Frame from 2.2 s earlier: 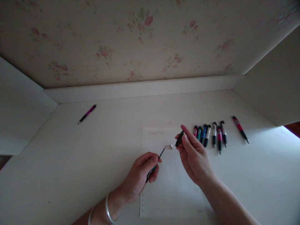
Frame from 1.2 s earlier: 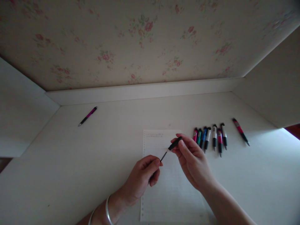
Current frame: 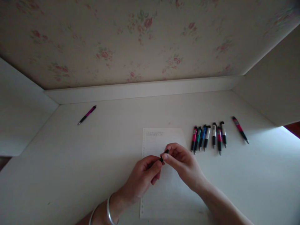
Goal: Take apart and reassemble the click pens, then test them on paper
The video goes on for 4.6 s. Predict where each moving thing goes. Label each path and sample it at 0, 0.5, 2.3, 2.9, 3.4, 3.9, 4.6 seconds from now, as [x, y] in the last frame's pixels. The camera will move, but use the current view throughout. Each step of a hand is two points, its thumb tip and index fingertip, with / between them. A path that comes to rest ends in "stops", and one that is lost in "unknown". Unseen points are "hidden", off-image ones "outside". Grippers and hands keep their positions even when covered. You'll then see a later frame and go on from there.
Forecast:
black grip section of green pen: [164, 156] [166, 157] [163, 156] [162, 157] [164, 158] [164, 158] [154, 151]
left hand: [162, 160]/[162, 170] [163, 163]/[164, 170] [162, 162]/[163, 168] [163, 163]/[163, 170] [164, 166]/[163, 174] [162, 163]/[161, 174] [153, 154]/[156, 158]
right hand: [163, 155]/[165, 153] [161, 157]/[166, 162] [163, 157]/[161, 160] [163, 157]/[156, 157] [162, 158]/[164, 164] [164, 155]/[161, 157] [171, 145]/[166, 145]

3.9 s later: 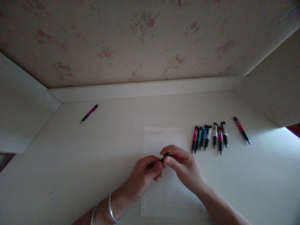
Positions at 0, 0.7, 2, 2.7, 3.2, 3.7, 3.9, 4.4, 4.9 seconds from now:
green click pen: [151, 166] [151, 166] [158, 165] [155, 166] [155, 166] [156, 165] [155, 166] [155, 165] [157, 168]
black grip section of green pen: [165, 157] [155, 150] [165, 159] [167, 161] [166, 161] [165, 160] [165, 161] [164, 159] [165, 163]
left hand: [163, 161]/[162, 172] [154, 152]/[157, 157] [163, 160]/[164, 170] [166, 164]/[168, 171] [166, 166]/[165, 170] [166, 165]/[167, 166] [166, 166]/[166, 167] [166, 166]/[166, 167] [168, 170]/[168, 171]
right hand: [165, 154]/[162, 156] [172, 144]/[167, 144] [173, 153]/[171, 148] [173, 156]/[168, 146] [170, 156]/[167, 152] [173, 151]/[164, 146] [166, 154]/[172, 163] [173, 149]/[163, 149] [167, 153]/[172, 165]

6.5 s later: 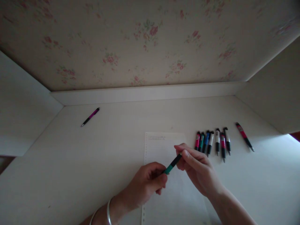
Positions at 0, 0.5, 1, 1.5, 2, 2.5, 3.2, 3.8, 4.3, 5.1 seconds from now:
green click pen: [169, 169] [168, 172] [168, 169] [200, 131] [194, 144] stops
black grip section of green pen: [176, 161] [176, 164] [175, 163] [200, 140] [195, 151] [192, 152] stops
purple click pen: [90, 117] [90, 117] [90, 117] [90, 117] [90, 117] [90, 117] [91, 117] [151, 147] [167, 155] [178, 166]
black grip sleeve of purple pen: [86, 121] [86, 121] [86, 121] [86, 121] [86, 121] [86, 121] [112, 137] [146, 156] [165, 174] hidden
left hand: [170, 175]/[168, 179] [174, 183]/[166, 184] [169, 173]/[169, 182] [167, 174]/[169, 176] [162, 190]/[167, 181] [107, 129]/[108, 130] [91, 124]/[88, 124] [142, 156]/[146, 154] [166, 179]/[164, 170] [165, 185]/[167, 190]
right hand: [183, 151]/[175, 148] [181, 155]/[178, 164] [180, 158]/[175, 159] [197, 156]/[195, 146] [192, 159]/[188, 157] [179, 169]/[178, 173] [177, 169]/[175, 175] [167, 168]/[161, 154] [166, 165]/[162, 157] [189, 150]/[179, 167]

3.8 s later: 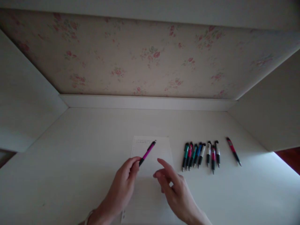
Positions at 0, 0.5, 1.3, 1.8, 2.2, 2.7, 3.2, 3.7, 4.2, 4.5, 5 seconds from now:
purple click pen: [147, 154] [160, 162] [169, 172] [172, 174] [173, 177] [175, 151] [161, 140] [160, 139] [160, 140] [166, 141] [149, 170]
black grip sleeve of purple pen: [141, 162] [158, 180] hidden hidden hidden [167, 152] [151, 142] [150, 141] [151, 142] [155, 139] [154, 161]
left hand: [138, 161]/[141, 160] [158, 185]/[157, 177] [156, 192]/[158, 197] [155, 191]/[158, 194] [156, 189]/[159, 194] [156, 189]/[157, 191] [152, 195]/[158, 195] [151, 196]/[159, 198] [151, 196]/[158, 198] [151, 194]/[158, 196] [149, 178]/[153, 174]
right hand: [160, 174]/[156, 161] [159, 171]/[156, 164] [179, 158]/[169, 173] [185, 160]/[172, 179] [185, 166]/[179, 186] [181, 139]/[165, 144] [153, 138]/[153, 140] [153, 137]/[153, 141] [154, 138]/[154, 142] [156, 135]/[156, 137] [156, 171]/[152, 155]

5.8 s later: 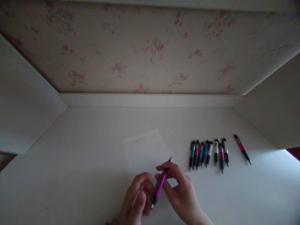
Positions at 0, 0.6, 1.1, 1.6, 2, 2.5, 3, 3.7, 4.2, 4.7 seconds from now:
purple click pen: [161, 182] [181, 173] [174, 182] [171, 176] [171, 174] [170, 174] [174, 169] [170, 173] [174, 171] [179, 166]
black grip sleeve of purple pen: [167, 168] [167, 174] [161, 187] [158, 181] [158, 178] [158, 178] [162, 171] [156, 176] [154, 176] [139, 161]
silver pen tip cone: hidden [158, 174] [154, 179] [150, 185] [149, 180] [149, 180] [144, 170] [143, 168] stops
sheet of lined paper: [151, 166] [159, 170] [158, 173] stops
left hand: [143, 192]/[152, 177] [153, 182]/[154, 167] [150, 187]/[153, 199] [148, 178]/[147, 203] [152, 181]/[152, 183] [153, 181]/[155, 186] [145, 173]/[147, 166] [154, 185]/[153, 171] [147, 179]/[151, 176] [138, 165]/[140, 161]
right hand: [159, 176]/[160, 167] [178, 161]/[173, 172] [165, 172]/[164, 179] [165, 180]/[167, 177] [165, 176]/[166, 176] [165, 176]/[166, 176] [170, 169]/[171, 170] [164, 174]/[164, 176] [168, 171]/[168, 172] [175, 165]/[174, 167]

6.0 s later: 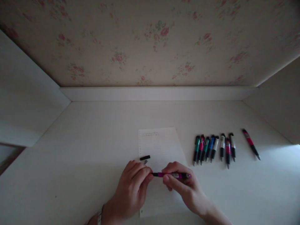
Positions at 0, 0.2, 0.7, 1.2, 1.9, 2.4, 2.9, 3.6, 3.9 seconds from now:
purple click pen: [168, 176] [169, 177] [164, 171] [152, 174] [155, 178] [156, 177] stops
left hand: [150, 173]/[153, 177] [149, 172]/[150, 182] [147, 167]/[146, 156] [144, 166]/[148, 167] [149, 171]/[152, 173] stops
right hand: [164, 175]/[163, 177] [165, 181]/[165, 183] [167, 176]/[167, 181] [161, 177]/[152, 169] [155, 181]/[156, 187] [156, 182]/[158, 183] [158, 184]/[156, 183] [158, 176]/[155, 192] [161, 170]/[152, 186]

